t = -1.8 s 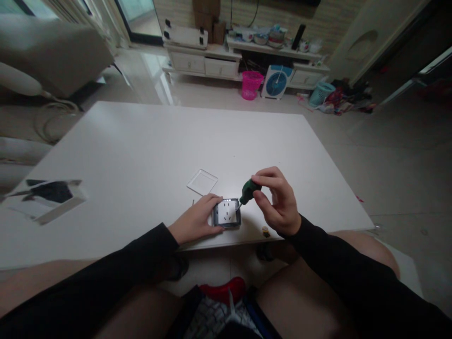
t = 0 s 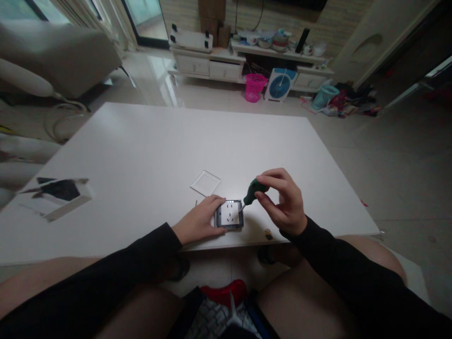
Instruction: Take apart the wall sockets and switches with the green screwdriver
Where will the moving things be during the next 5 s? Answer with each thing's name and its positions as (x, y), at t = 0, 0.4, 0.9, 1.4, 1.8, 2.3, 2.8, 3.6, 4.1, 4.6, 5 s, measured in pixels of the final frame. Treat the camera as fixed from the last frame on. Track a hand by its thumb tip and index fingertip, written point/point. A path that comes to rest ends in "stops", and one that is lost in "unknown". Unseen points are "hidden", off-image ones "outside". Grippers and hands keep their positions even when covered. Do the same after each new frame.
right hand: (258, 194)/(254, 179) (268, 190)/(256, 176) (261, 192)/(255, 176) (262, 190)/(256, 176) (259, 192)/(257, 177) (255, 194)/(256, 181) (256, 194)/(259, 183) (254, 197)/(255, 189) (251, 200)/(253, 190) (253, 200)/(255, 186) (251, 200)/(257, 185)

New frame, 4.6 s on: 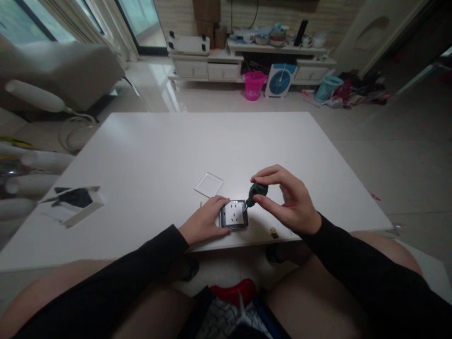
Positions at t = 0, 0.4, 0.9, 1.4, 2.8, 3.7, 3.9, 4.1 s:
green screwdriver: (254, 195) (255, 194) (251, 198) (260, 188) (265, 181) (264, 179) (262, 180) (259, 180)
small metal screw: (201, 204) (201, 204) (201, 204) (201, 204) (218, 203) stops
left hand: (232, 230)/(235, 204) (231, 231)/(236, 203) (228, 230)/(235, 204) (228, 232)/(235, 205) (222, 207)/(220, 207) (223, 206)/(216, 202) stops
right hand: (255, 199)/(255, 185) (253, 199)/(257, 184) (250, 208)/(251, 191) (262, 192)/(270, 171) (274, 180)/(289, 158) (278, 173)/(289, 157) (276, 174)/(287, 158) (273, 174)/(285, 160)

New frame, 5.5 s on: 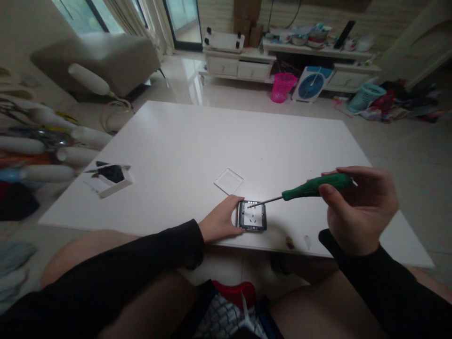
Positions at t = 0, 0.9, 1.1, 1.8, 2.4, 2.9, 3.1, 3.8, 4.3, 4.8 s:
green screwdriver: (305, 190) (294, 210) (293, 210) (292, 211) (284, 211) (284, 211) (282, 211) (281, 208) (280, 206) (281, 210)
small metal screw: (251, 206) (251, 214) (250, 215) (250, 216) (249, 216) (250, 218) (248, 220) (248, 214) (249, 214) (249, 222)
right hand: (315, 185)/(343, 169) (294, 214)/(324, 195) (292, 215)/(322, 194) (291, 215)/(318, 196) (284, 219)/(303, 197) (283, 218)/(302, 197) (280, 219)/(298, 198) (281, 215)/(299, 195) stops

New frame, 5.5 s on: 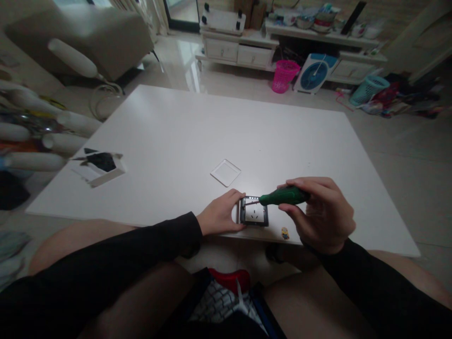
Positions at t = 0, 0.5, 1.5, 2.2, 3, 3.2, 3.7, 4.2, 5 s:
left hand: (245, 226)/(250, 199) (244, 226)/(250, 199) (243, 226)/(246, 210) (244, 225)/(248, 209) (245, 225)/(247, 211) (245, 225)/(247, 212) (246, 226)/(247, 211) (244, 210)/(246, 211) (246, 212)/(249, 212)
right hand: (277, 205)/(294, 181) (275, 208)/(291, 185) (275, 207)/(292, 183) (274, 207)/(291, 184) (275, 206)/(295, 186) (275, 207)/(297, 187) (276, 208)/(296, 189) (274, 209)/(298, 191) (278, 207)/(310, 190)

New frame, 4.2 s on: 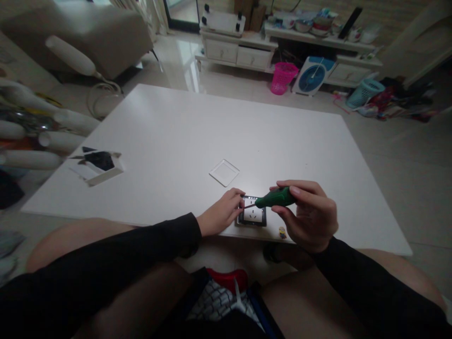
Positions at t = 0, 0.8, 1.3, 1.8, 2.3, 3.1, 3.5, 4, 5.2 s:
left hand: (242, 209)/(245, 211) (244, 211)/(248, 212) (244, 212)/(247, 212) (244, 212)/(246, 212) (247, 226)/(247, 211) stops
right hand: (271, 208)/(294, 190) (276, 206)/(305, 190) (278, 205)/(310, 189) (274, 208)/(303, 191) (272, 207)/(295, 189) (272, 204)/(280, 183) (265, 209)/(281, 190) (274, 206)/(274, 189) (280, 197)/(283, 179)

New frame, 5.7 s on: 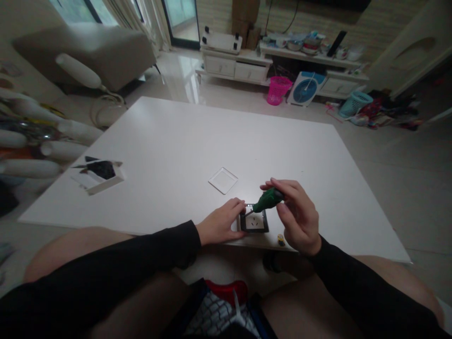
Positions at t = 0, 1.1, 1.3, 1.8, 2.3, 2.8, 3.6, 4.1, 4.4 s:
right hand: (275, 206)/(273, 183) (281, 199)/(274, 183) (278, 201)/(282, 183) (275, 201)/(275, 184) (279, 201)/(272, 184) (276, 200)/(272, 184) (272, 204)/(273, 187) (275, 203)/(277, 190) (279, 203)/(277, 188)

